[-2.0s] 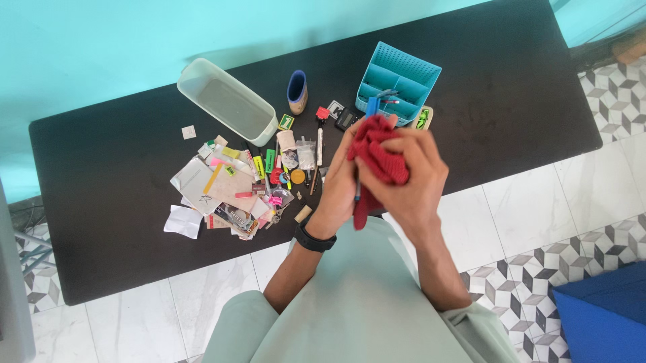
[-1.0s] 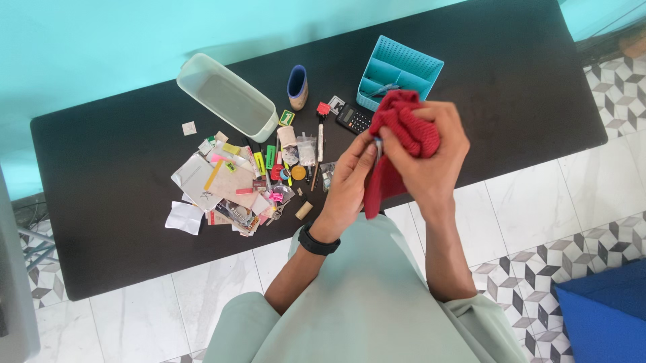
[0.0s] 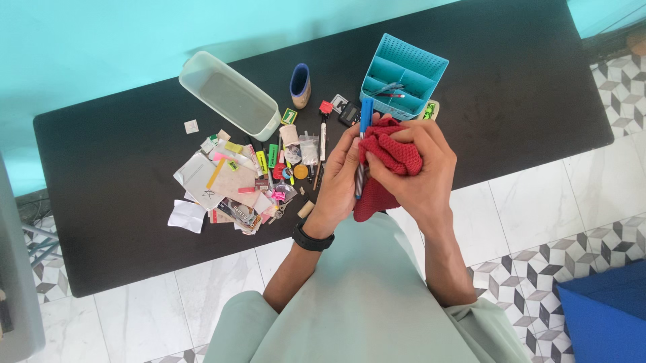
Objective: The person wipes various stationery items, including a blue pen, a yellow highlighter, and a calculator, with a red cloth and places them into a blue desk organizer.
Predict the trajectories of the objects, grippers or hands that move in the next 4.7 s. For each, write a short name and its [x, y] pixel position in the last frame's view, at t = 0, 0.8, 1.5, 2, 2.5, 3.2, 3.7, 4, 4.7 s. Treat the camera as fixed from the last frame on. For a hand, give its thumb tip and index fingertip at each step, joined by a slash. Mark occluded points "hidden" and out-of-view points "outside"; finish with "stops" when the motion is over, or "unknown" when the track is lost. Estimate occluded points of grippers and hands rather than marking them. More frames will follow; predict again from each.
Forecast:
red knitted cloth: [387, 161] [364, 197] [395, 156] [395, 140] [360, 190] [372, 139] [378, 145] [361, 142] [372, 136]
pen with blue cap: [362, 144] [347, 132] [367, 136] [354, 130] [339, 123] [366, 113] [382, 115] [404, 71] [380, 86]
left hand: [354, 141]/[373, 119] [334, 126]/[357, 111] [364, 146]/[374, 121] [371, 143]/[385, 122] [334, 118]/[358, 120] [361, 114]/[372, 125] [375, 113]/[377, 128] [368, 110]/[361, 97] [378, 105]/[368, 93]
right hand: [371, 156]/[390, 139] [347, 196]/[367, 180] [378, 151]/[397, 143] [378, 131]/[401, 124] [348, 190]/[365, 176] [382, 136]/[383, 109] [391, 89]/[390, 88] [422, 54]/[426, 49] [388, 79]/[393, 72]

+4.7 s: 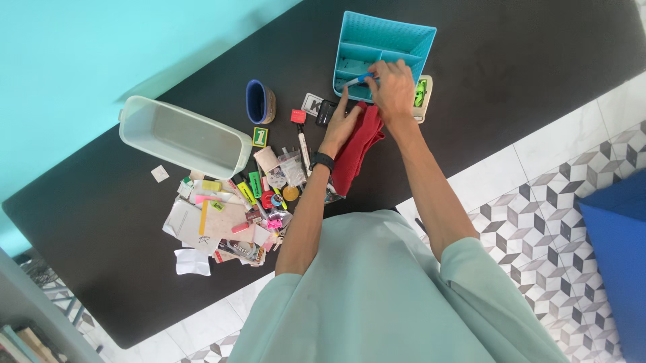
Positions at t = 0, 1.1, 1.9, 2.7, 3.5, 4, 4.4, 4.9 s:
red knitted cloth: [358, 144] [368, 221] [361, 224] [355, 217] [348, 227] [336, 283] [334, 306] [323, 310]
pen with blue cap: [358, 80] [352, 106] stops
translucent gray pen: hidden hidden hidden [288, 178] [296, 208] [321, 220] [306, 265] [313, 356]
left hand: [359, 107]/[344, 86] [348, 180]/[359, 170] [293, 191]/[274, 187] [297, 185]/[283, 185] [293, 211]/[301, 216] [321, 248]/[336, 247] [304, 288]/[303, 249] [299, 334]/[297, 313]
right hand: [367, 81]/[372, 73] [383, 200]/[416, 172] [369, 215]/[367, 197] [361, 207]/[363, 189] [343, 230]/[349, 206] [339, 296]/[325, 274] [348, 329]/[315, 316] [333, 325]/[301, 316]

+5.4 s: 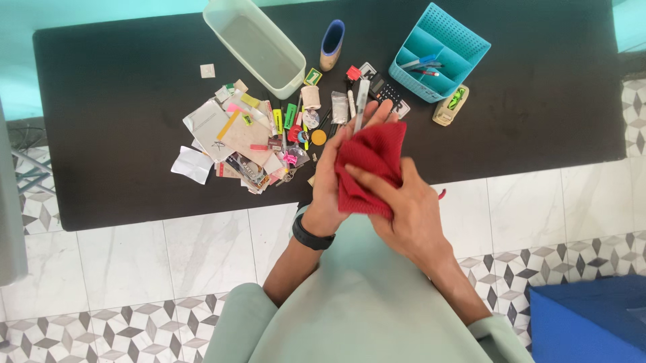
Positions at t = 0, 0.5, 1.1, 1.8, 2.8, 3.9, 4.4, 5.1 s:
red knitted cloth: [370, 166] [383, 148] [381, 153] [430, 107] [425, 137] [423, 166] [487, 111] [486, 127]
translucent gray pen: [359, 111] [360, 102] [358, 97] [387, 157] [403, 98] [402, 99] [434, 116] [461, 71]
left hand: [341, 133]/[370, 108] [346, 128]/[368, 102] [345, 102]/[369, 78] [383, 123]/[388, 99] [390, 110]/[407, 79] [393, 94]/[403, 60] [429, 104]/[441, 81] [447, 87]/[464, 63]
right hand: [369, 205]/[352, 167] [388, 177]/[366, 147] [381, 190]/[365, 151] [424, 132]/[417, 90] [425, 170]/[413, 128] [427, 194]/[405, 160] [482, 137]/[476, 95] [480, 150]/[472, 112]

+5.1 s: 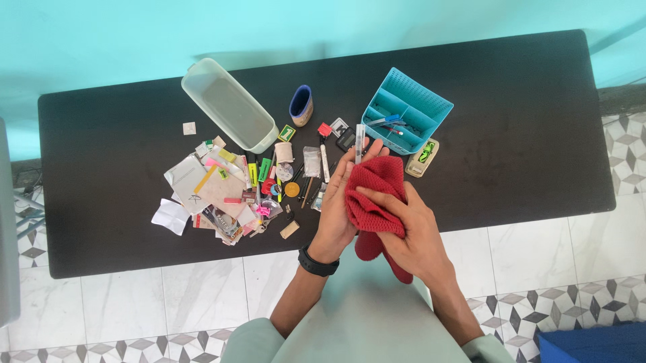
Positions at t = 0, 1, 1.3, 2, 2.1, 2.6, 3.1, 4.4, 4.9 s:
red knitted cloth: [376, 202] [382, 167] [379, 190] [385, 198] [394, 182] [367, 225] [384, 214] [380, 210] [389, 181]
translucent gray pen: [359, 149] [360, 119] [357, 137] [362, 155] [361, 216] [355, 161] [365, 163] [359, 169] [360, 230]
left hand: [345, 164]/[364, 141] [353, 157]/[365, 133] [348, 154]/[364, 134] [353, 181]/[359, 148] [360, 188]/[370, 157] [346, 180]/[356, 144] [354, 190]/[365, 158] [342, 191]/[353, 161] [362, 206]/[362, 168]
right hand: [375, 222]/[362, 188] [384, 190]/[368, 153] [377, 212]/[365, 180] [381, 224]/[367, 190] [390, 210]/[381, 172] [363, 254]/[351, 212] [383, 248]/[370, 212] [384, 235]/[364, 201] [381, 201]/[379, 163]

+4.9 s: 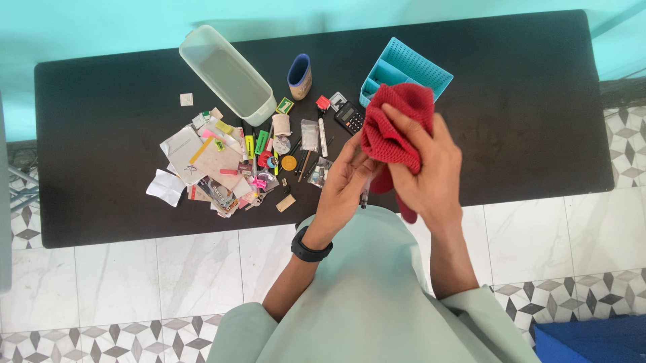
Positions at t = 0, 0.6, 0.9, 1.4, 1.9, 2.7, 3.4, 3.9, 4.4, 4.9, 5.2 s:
red knitted cloth: [398, 129] [372, 197] [390, 169] [400, 141] [379, 169] [407, 158] [374, 196] [379, 165] [384, 144] [365, 191] [378, 161]
translucent gray pen: [366, 188] [357, 133] [371, 122] [379, 192] [352, 112] [378, 168] [338, 133] [358, 129] [357, 120] [346, 131] [361, 120]
left hand: [369, 163]/[370, 126] [348, 148]/[351, 109] [348, 153]/[369, 127] [381, 183]/[370, 131] [357, 153]/[346, 106] [376, 173]/[378, 138] [333, 139]/[329, 103] [339, 157]/[358, 136] [359, 167]/[357, 138] [338, 142]/[348, 112] [338, 157]/[356, 134]
right hand: [389, 152]/[389, 109] [375, 222]/[359, 185] [388, 193]/[377, 154] [394, 161]/[390, 120] [376, 183]/[368, 149] [404, 176]/[398, 136] [369, 222]/[360, 191] [373, 182]/[367, 146] [381, 167]/[375, 124] [363, 218]/[352, 184] [376, 186]/[365, 148]

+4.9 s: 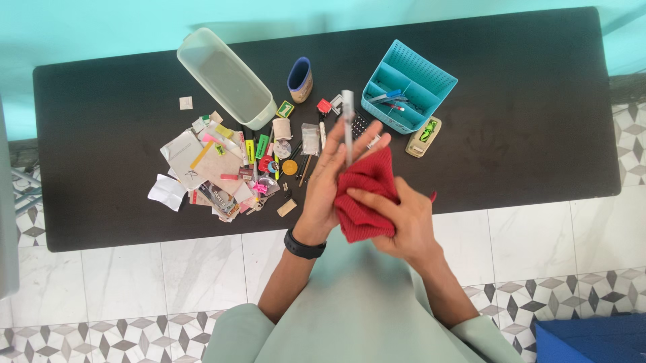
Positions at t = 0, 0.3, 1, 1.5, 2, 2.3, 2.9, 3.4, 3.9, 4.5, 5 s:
red knitted cloth: [366, 196] [380, 165] [403, 142] [365, 201] [395, 137] [363, 173] [396, 135] [376, 164] [374, 166] [371, 158] [362, 169]
translucent gray pen: [348, 133] [364, 121] [371, 196] [347, 124] [363, 182] [345, 118] [355, 147] [359, 138] [394, 118] [380, 94] [375, 103]
left hand: [339, 145]/[350, 113] [339, 159]/[359, 135] [373, 182]/[377, 149] [340, 147]/[347, 109] [355, 167]/[369, 149] [335, 143]/[359, 137] [347, 152]/[364, 155] [347, 144]/[359, 161] [357, 137]/[362, 152] [371, 126]/[361, 107] [359, 137]/[359, 131]
right hand: [364, 222]/[353, 188] [378, 191]/[367, 152] [396, 158]/[395, 118] [366, 231]/[351, 191] [386, 151]/[392, 110] [362, 197]/[352, 157] [375, 162]/[402, 116] [400, 133]/[411, 116] [416, 101]/[411, 104] [388, 95]/[389, 90] [383, 102]/[384, 98]

